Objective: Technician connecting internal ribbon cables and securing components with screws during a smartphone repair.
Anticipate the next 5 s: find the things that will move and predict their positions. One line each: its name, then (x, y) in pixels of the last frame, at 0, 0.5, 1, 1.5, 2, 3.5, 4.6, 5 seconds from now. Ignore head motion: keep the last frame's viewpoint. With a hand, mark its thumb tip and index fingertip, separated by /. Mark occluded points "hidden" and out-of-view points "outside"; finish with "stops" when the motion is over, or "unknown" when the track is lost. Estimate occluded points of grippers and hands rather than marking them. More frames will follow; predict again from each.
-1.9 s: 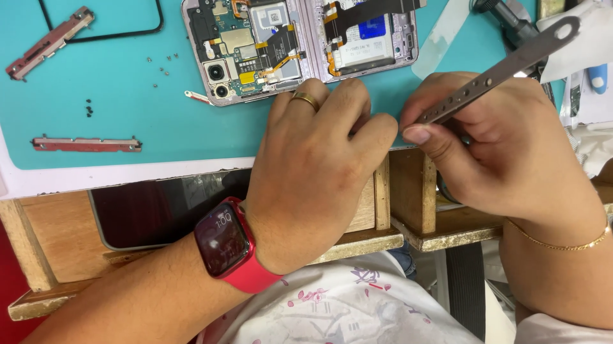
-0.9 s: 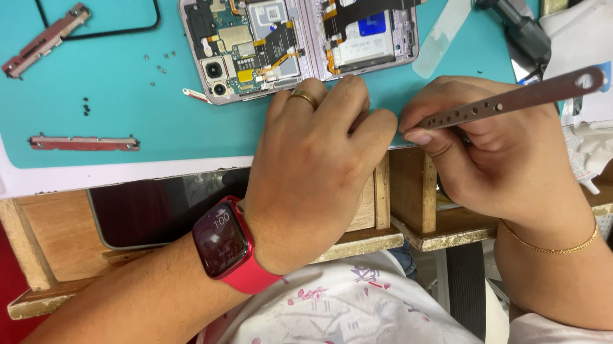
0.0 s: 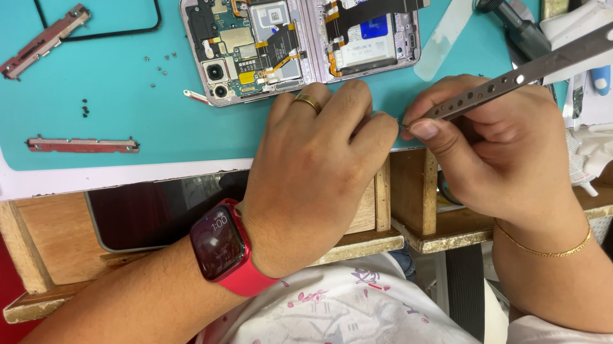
perforated metal tweezers: (512, 80) (500, 76) (520, 72) (520, 77) (529, 88) (524, 84) (515, 88) (517, 88)
left hand: (358, 121)/(361, 151) (359, 120)/(361, 153) (355, 119)/(360, 154) (358, 118)/(361, 155) (361, 128)/(360, 144) (371, 121)/(371, 131) (367, 113)/(367, 132) (365, 120)/(371, 128)
right hand: (416, 117)/(413, 129) (413, 124)/(413, 136) (418, 117)/(415, 133) (415, 114)/(410, 132) (427, 124)/(419, 133) (418, 124)/(413, 133) (415, 125)/(410, 135) (414, 117)/(409, 127)

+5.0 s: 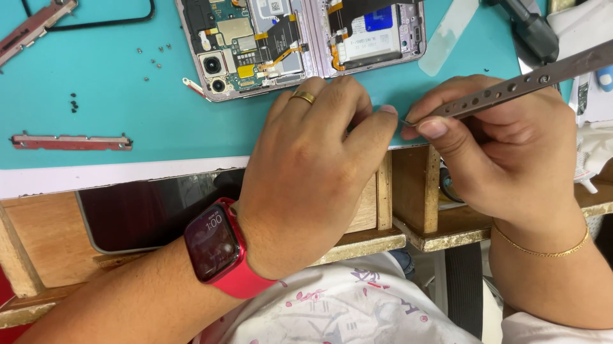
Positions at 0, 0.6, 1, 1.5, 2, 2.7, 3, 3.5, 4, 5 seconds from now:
perforated metal tweezers: (529, 83) (566, 66) (548, 125) (566, 87) (530, 117) (513, 116) (513, 108) (510, 107) (506, 102) (506, 104)
left hand: (370, 116)/(376, 125) (353, 120)/(371, 121) (348, 114)/(362, 139) (344, 121)/(366, 134) (354, 120)/(365, 135) (353, 116)/(360, 140) stops
right hand: (420, 113)/(414, 123) (497, 97)/(475, 81) (442, 122)/(440, 115) (480, 100)/(486, 94) (427, 138)/(437, 120) (410, 135)/(424, 115) (411, 123)/(423, 116) (414, 122)/(423, 119) (415, 122)/(426, 116) (409, 124)/(419, 122)

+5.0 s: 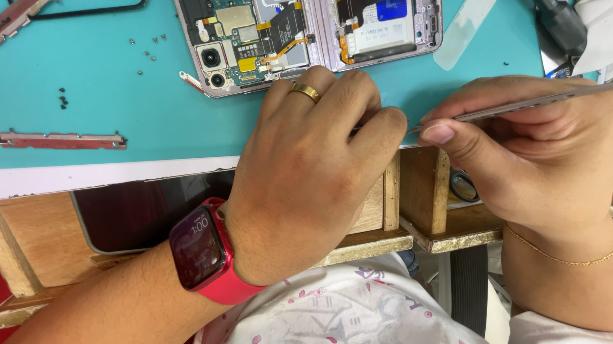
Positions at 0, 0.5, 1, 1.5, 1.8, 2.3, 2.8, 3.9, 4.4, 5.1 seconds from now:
perforated metal tweezers: (532, 103) (530, 105) (590, 123) outside outside outside outside (593, 96) (554, 105) (530, 106)
small metal hinge cover: hidden hidden hidden (397, 128) (412, 128) (383, 135) (356, 140) (367, 138) (366, 128) (363, 129)
left hand: (368, 114)/(369, 142) (368, 113)/(368, 141) (435, 153)/(440, 138) (429, 300)/(341, 286) (376, 139)/(406, 138) (388, 114)/(461, 78) (329, 132)/(325, 107) (367, 135)/(367, 130) (343, 136)/(375, 130) (348, 138)/(370, 136)
right hand: (423, 123)/(434, 121) (424, 123)/(434, 124) (483, 154)/(481, 126) outside outside outside (509, 75)/(532, 48) (465, 125)/(475, 108) (444, 139)/(447, 122) (424, 137)/(427, 123)

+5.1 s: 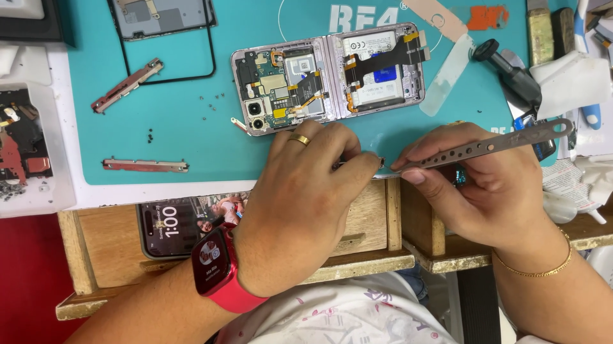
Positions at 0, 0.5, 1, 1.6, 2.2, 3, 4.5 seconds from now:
perforated metal tweezers: (481, 149) (476, 160) (495, 152) (475, 161) (480, 113) (472, 123) (485, 159)
left hand: (351, 170)/(367, 168) (361, 173)/(377, 155) (357, 170)/(376, 156) (354, 172)/(376, 157) (358, 171)/(373, 156) stops
right hand: (409, 170)/(411, 160) (402, 171)/(405, 164) (414, 169)/(424, 159) (398, 167)/(406, 158) (408, 160)/(411, 155) (403, 163)/(405, 159) (403, 167)/(407, 158)

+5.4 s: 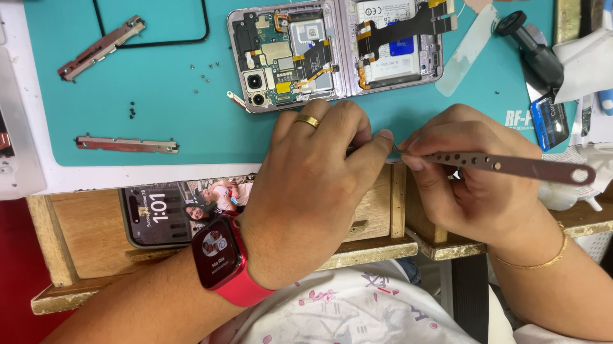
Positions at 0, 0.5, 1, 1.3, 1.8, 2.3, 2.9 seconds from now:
perforated metal tweezers: (496, 164) (513, 101) (487, 85) (523, 110) (503, 131) (495, 124) (493, 118)
left hand: (370, 153)/(383, 138) (373, 149)/(382, 136) (366, 150)/(371, 160) (364, 149)/(380, 144) (364, 149)/(378, 142) (362, 147)/(376, 145) (362, 147)/(380, 143)
right hand: (411, 151)/(419, 145) (421, 143)/(427, 135) (412, 150)/(414, 148) (450, 142)/(464, 121) (415, 155)/(428, 137) (412, 151)/(426, 137) (413, 140)/(425, 144)

